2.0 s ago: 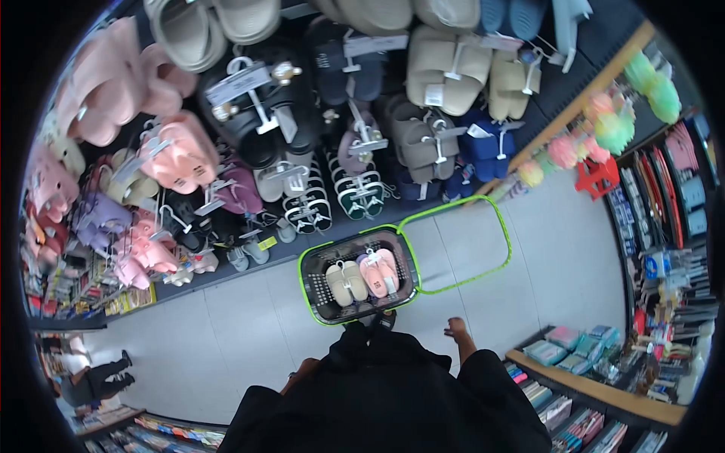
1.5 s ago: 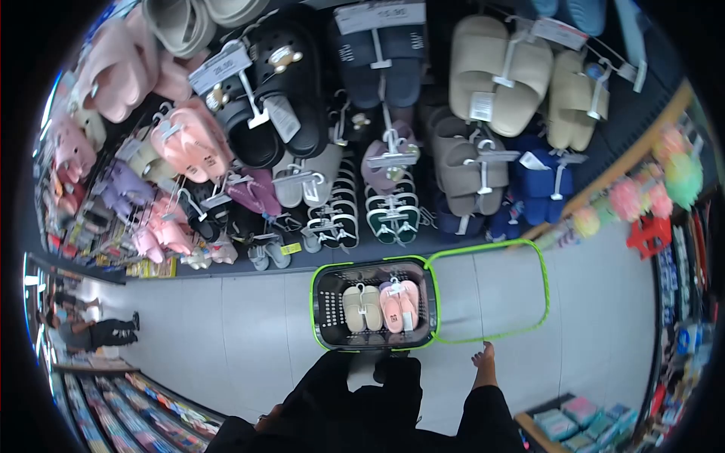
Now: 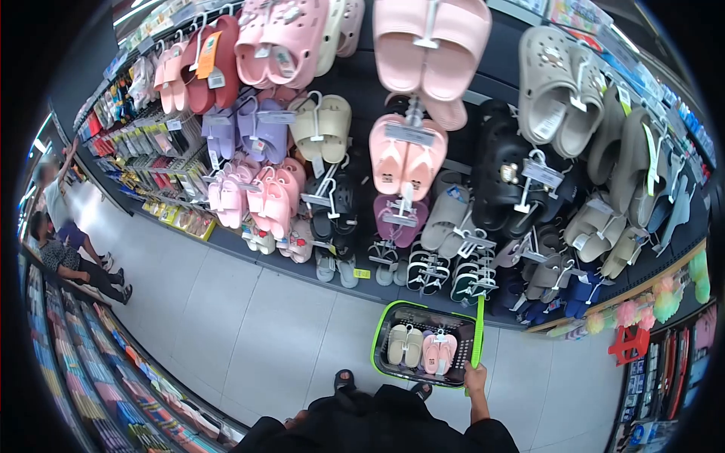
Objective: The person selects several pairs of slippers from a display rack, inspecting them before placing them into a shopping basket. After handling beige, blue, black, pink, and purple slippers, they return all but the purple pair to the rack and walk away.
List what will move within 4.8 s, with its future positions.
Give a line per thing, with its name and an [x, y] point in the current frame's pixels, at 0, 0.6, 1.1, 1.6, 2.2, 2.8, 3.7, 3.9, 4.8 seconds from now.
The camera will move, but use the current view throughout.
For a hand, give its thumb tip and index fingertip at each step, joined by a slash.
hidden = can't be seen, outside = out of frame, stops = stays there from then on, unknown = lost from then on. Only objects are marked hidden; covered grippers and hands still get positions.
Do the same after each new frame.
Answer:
black shopping basket with green handle: [425, 344] [382, 340] [378, 340] [373, 338] [371, 336] [379, 337] [374, 335] [376, 334] [364, 338]
pair of pink flip-flops: [438, 352] [401, 353] [394, 355] [393, 349] [388, 344] stops
pair of beige slides: [404, 345] [363, 338] [360, 338] [357, 337] [355, 336] stops
right hand: [466, 362]/[468, 368] [414, 362]/[414, 368] [416, 380]/[416, 387] [413, 370]/[414, 376] [445, 362]/[448, 368] [490, 370]/[491, 378] [497, 382]/[496, 389] [498, 378]/[496, 386] [501, 396]/[507, 396]

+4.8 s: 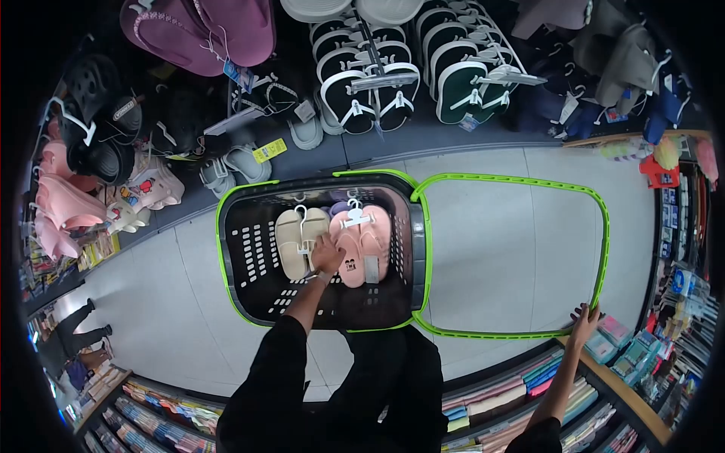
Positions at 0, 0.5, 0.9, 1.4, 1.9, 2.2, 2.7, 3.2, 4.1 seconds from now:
pair of pink flip-flops: [361, 243] [364, 242] [344, 222] hidden hidden hidden hidden hidden hidden
left hand: [339, 248]/[327, 236] [357, 210]/[354, 203] [340, 224]/[342, 217] unknown
right hand: [587, 304]/[594, 298] [584, 292]/[592, 285] [585, 300]/[597, 294] [623, 401]/[634, 380] unknown

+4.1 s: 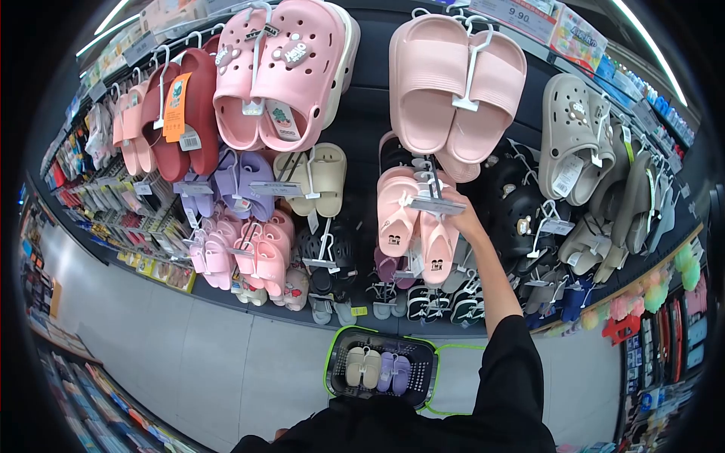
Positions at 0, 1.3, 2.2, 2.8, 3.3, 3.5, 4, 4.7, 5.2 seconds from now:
pair of beige slides: [362, 367] [362, 367] [362, 367] [362, 367] [365, 366] [367, 360] [369, 354] [344, 344] [303, 298]
left hand: [300, 420]/[296, 420] [390, 232]/[376, 213] [358, 326]/[356, 327] [357, 368]/[354, 367] [370, 351]/[368, 350] [371, 353]/[371, 353] [372, 359]/[371, 356] [351, 348]/[345, 345] [310, 291]/[305, 287]
right hand: [440, 208]/[434, 200] [446, 217]/[451, 201] [450, 332]/[444, 334] [395, 391]/[395, 391] [379, 376]/[382, 373] [380, 376]/[387, 371] [384, 365]/[395, 351] [371, 359]/[371, 344] [312, 299]/[314, 290]

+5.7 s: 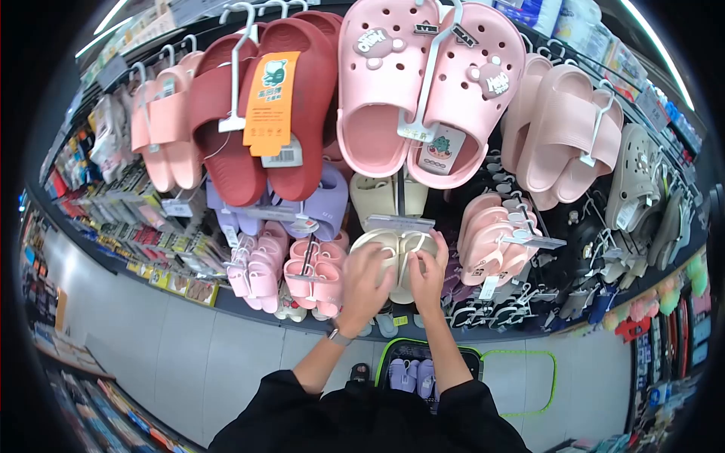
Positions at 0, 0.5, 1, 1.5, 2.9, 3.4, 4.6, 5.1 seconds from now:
black shopping basket with green handle: [428, 374] [428, 374] [428, 374] [428, 374] [428, 374] [428, 374] [431, 380] [439, 383]
pair of beige slides: [393, 260] [388, 227] [377, 221] [381, 221] [391, 218] stops
left hand: [390, 268]/[387, 253] [369, 232]/[359, 215] [359, 228]/[349, 211] [357, 225]/[346, 206] [370, 370]/[373, 369] [414, 421]/[413, 421] outside outside
right hand: [413, 257]/[416, 256] [412, 208]/[417, 205] [399, 203]/[404, 202] [416, 210]/[428, 195] [481, 392]/[475, 392] [490, 425]/[489, 423] [545, 416]/[540, 413] [521, 403]/[524, 408]

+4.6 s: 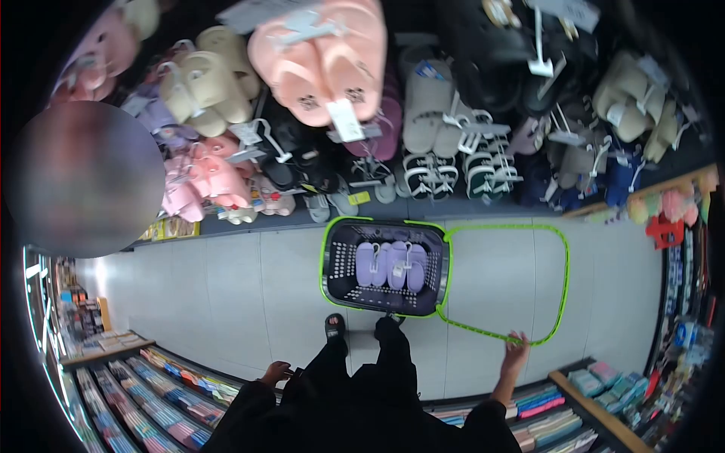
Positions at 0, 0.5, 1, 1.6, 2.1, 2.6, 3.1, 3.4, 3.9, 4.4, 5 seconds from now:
black shopping basket with green handle: [385, 267] [377, 272] [339, 284] [297, 282] [273, 283] [240, 283] [230, 287] [237, 283] [269, 276] stops
pair of large purple slides: [407, 266] [407, 266] [293, 334] [248, 338] [222, 332] [188, 320] [293, 276] [293, 276] [293, 276] [301, 273] [290, 271]
left hand: [288, 365]/[290, 365] [280, 368]/[285, 366] [259, 391]/[264, 390] [262, 404]/[266, 402] [251, 396]/[253, 391] [202, 377]/[205, 377] [200, 365]/[205, 365] [202, 355]/[207, 355] [248, 297]/[249, 298] [288, 281]/[286, 279] [276, 270]/[278, 270]
right hand: [527, 340]/[522, 331] [444, 319]/[451, 331] [335, 343]/[339, 348] [264, 324]/[272, 328] [229, 324]/[233, 328] [197, 320]/[200, 325] [195, 318]/[198, 324] [252, 319]/[261, 325] [394, 331]/[410, 331] [333, 315]/[340, 309] [289, 270]/[304, 263]

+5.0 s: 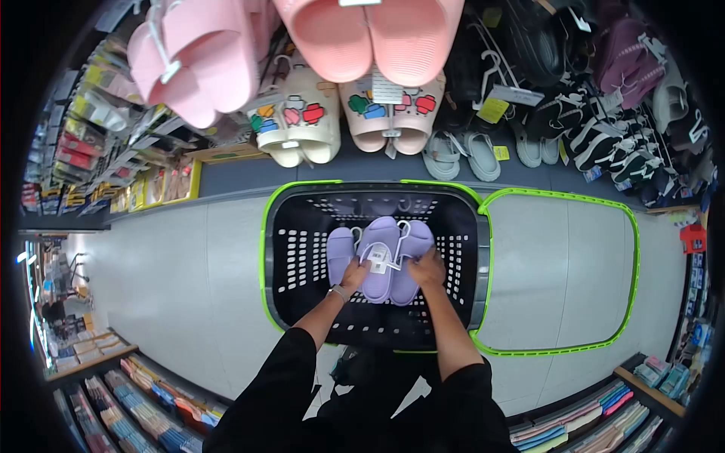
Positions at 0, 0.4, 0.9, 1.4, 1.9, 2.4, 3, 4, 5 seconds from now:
pair of large purple slides: [395, 260] [377, 297] hidden hidden hidden hidden hidden hidden hidden
left hand: [368, 259]/[362, 258] [306, 320]/[311, 304] unknown
right hand: [411, 259]/[437, 246] [408, 361]/[462, 290] unknown

